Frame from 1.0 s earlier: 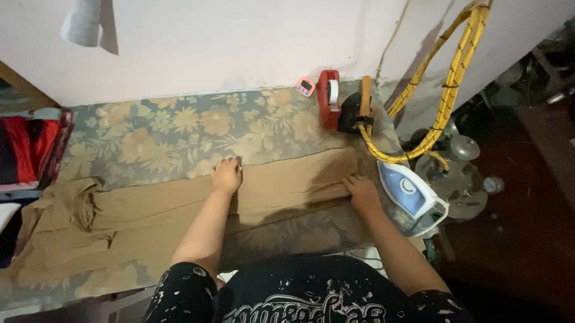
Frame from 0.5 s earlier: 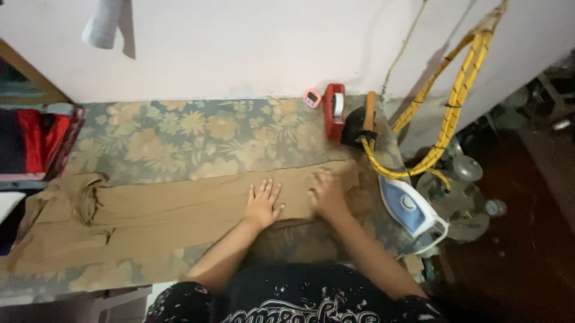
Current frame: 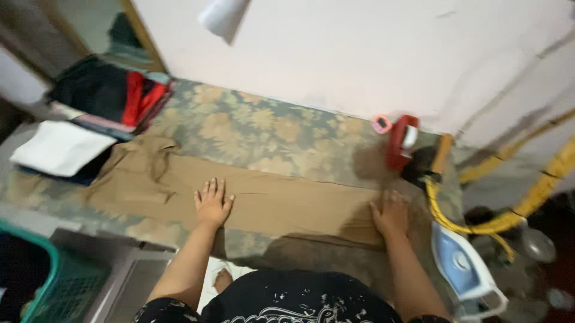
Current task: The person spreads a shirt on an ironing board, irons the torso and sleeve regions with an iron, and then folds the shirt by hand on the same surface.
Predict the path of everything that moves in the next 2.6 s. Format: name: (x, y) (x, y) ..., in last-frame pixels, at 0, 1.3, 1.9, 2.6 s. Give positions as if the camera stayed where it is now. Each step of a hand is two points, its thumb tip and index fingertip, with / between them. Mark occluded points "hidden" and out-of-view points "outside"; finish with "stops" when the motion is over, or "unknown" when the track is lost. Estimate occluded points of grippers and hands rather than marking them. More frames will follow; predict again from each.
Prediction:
tan trousers: (241, 199) (269, 196) (268, 196) (260, 195)
left hand: (233, 198)/(223, 180) (126, 182)/(125, 184) (139, 152)/(143, 140) (149, 155)/(147, 142)
right hand: (370, 202)/(387, 188) (276, 193)/(286, 174) (277, 169)/(285, 169) (278, 169)/(288, 159)

